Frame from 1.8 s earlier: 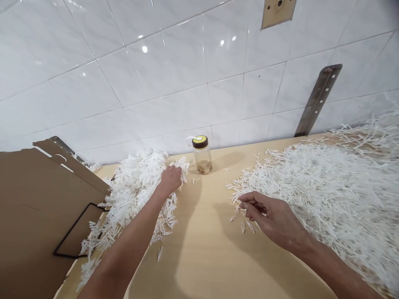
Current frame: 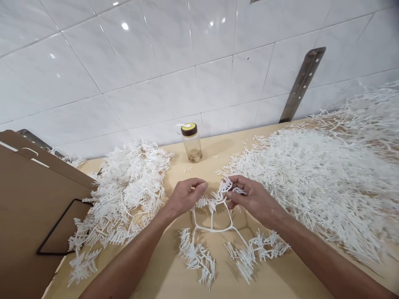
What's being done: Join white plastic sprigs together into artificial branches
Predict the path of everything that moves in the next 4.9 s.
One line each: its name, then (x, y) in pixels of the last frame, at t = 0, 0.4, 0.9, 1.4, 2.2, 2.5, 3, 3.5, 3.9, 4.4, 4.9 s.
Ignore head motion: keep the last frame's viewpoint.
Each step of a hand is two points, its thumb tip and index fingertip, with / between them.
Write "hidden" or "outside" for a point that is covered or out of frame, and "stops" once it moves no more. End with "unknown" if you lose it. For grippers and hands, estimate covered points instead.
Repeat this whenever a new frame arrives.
white plastic branch with sprig clusters: (223, 230) (230, 229) (220, 224) (206, 222) (202, 213) (202, 213) (196, 216) (193, 218) (194, 218) (192, 224) (195, 226)
left hand: (206, 183)/(207, 185) (230, 207)/(224, 209) (209, 181)/(213, 193) (204, 181)/(202, 197) (207, 184)/(208, 190) (210, 188)/(210, 192) (206, 180)/(208, 184) (202, 176)/(199, 182) (204, 179)/(198, 188) (208, 183)/(200, 194) (211, 185)/(206, 196)
right hand: (225, 192)/(223, 185) (232, 184)/(233, 176) (232, 182)/(234, 180) (228, 182)/(233, 184) (229, 186)/(228, 193) (225, 195)/(224, 195) (222, 221)/(224, 221) (221, 207)/(213, 206) (234, 186)/(226, 175) (234, 180)/(228, 177) (220, 190)/(221, 195)

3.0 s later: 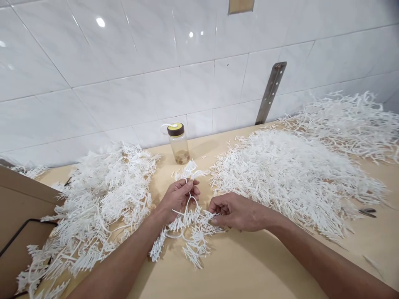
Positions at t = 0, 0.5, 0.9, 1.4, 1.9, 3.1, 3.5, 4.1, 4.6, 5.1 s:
white plastic branch with sprig clusters: (187, 220) (184, 224) (185, 223) (183, 230) (187, 232) (188, 234) (187, 234) (189, 236) stops
left hand: (196, 181)/(197, 185) (191, 177)/(188, 184) (194, 179)/(187, 190) (198, 183)/(190, 196) (201, 186)/(195, 197) (206, 190)/(203, 195) (203, 188)/(198, 199) (206, 188)/(197, 200) (207, 189)/(203, 188) (208, 191)/(203, 190)
right hand: (214, 222)/(216, 222) (211, 207)/(204, 207) (223, 183)/(214, 173) (222, 178)/(217, 176) (210, 189)/(210, 194) (213, 189)/(214, 193) (214, 190)/(214, 193) (214, 192)/(216, 195) (212, 190)/(213, 194) (218, 187)/(220, 192)

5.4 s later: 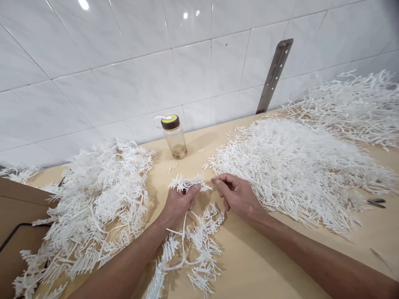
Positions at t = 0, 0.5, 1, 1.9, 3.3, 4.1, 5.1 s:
left hand: (204, 184)/(192, 198) (205, 185)/(199, 192) (204, 185)/(197, 196) (204, 187)/(200, 196) (208, 189)/(201, 188) (206, 186)/(196, 202) (204, 184)/(198, 204)
right hand: (215, 181)/(213, 184) (210, 190)/(207, 190) (210, 188)/(206, 189) (211, 187)/(208, 190) (211, 188)/(211, 191) (224, 180)/(221, 174) (211, 192)/(208, 197)

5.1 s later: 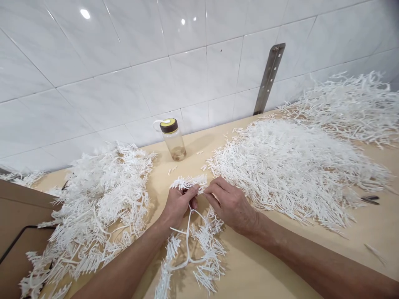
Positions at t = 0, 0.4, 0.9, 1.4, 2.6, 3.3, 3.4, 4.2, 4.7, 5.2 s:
white plastic branch with sprig clusters: (192, 238) (189, 237) (193, 237) (197, 240) (197, 242) (195, 238) (196, 238) (195, 240) (196, 238) (186, 225)
left hand: (202, 184)/(197, 205) (202, 185)/(196, 202) (201, 183)/(196, 198) (204, 185)/(200, 206) (204, 184)/(202, 207) (200, 183)/(201, 193) (202, 184)/(202, 196) (206, 187)/(200, 194) (206, 187)/(199, 195) (189, 176)/(183, 183)
right hand: (209, 192)/(206, 197) (210, 189)/(205, 190) (206, 190)/(203, 194) (208, 191)/(207, 196) (207, 193)/(209, 195) (226, 171)/(225, 168) (214, 179)/(212, 182) (207, 195)/(210, 199) stops

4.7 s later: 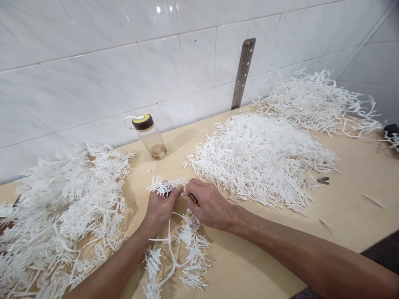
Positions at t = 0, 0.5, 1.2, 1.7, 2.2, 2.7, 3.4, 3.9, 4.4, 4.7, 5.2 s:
white plastic branch with sprig clusters: (175, 242) (166, 228) (175, 241) (168, 233) (168, 240) (170, 245) (170, 239) (170, 239) (165, 241) (168, 238) (169, 231)
left hand: (184, 186)/(179, 195) (167, 177)/(162, 184) (182, 183)/(176, 195) (172, 176)/(171, 187) (180, 185)/(180, 196) (187, 195)/(180, 200) (186, 192)/(184, 191) (184, 186)/(180, 198) (186, 191)/(178, 203) (187, 193)/(180, 202) (189, 195)/(182, 198)
right hand: (188, 194)/(188, 202) (186, 194)/(187, 200) (180, 193)/(182, 199) (182, 203)/(183, 212) (213, 161)/(213, 155) (188, 189)/(190, 193) (188, 185)/(192, 189) (185, 191)/(190, 196) (186, 189)/(190, 195) (186, 190)/(190, 195) (192, 191)/(192, 194)

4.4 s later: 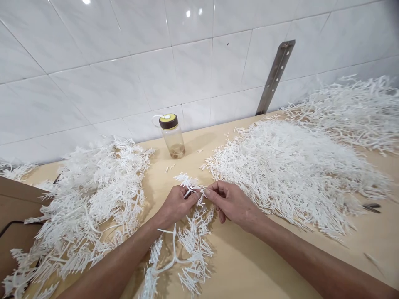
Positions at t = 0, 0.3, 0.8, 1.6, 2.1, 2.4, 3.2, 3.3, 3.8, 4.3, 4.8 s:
white plastic branch with sprig clusters: (181, 238) (184, 236) (185, 229) (182, 235) (179, 241) (181, 242) (182, 242) (182, 243) stops
right hand: (205, 191)/(208, 197) (205, 192)/(208, 198) (210, 193)/(210, 197) (211, 192)/(210, 196) (219, 185)/(219, 189) (221, 179)/(222, 182) (217, 179)/(215, 184) (209, 188)/(207, 192) (208, 193)/(211, 202) (216, 180)/(220, 185) (205, 193)/(207, 199)

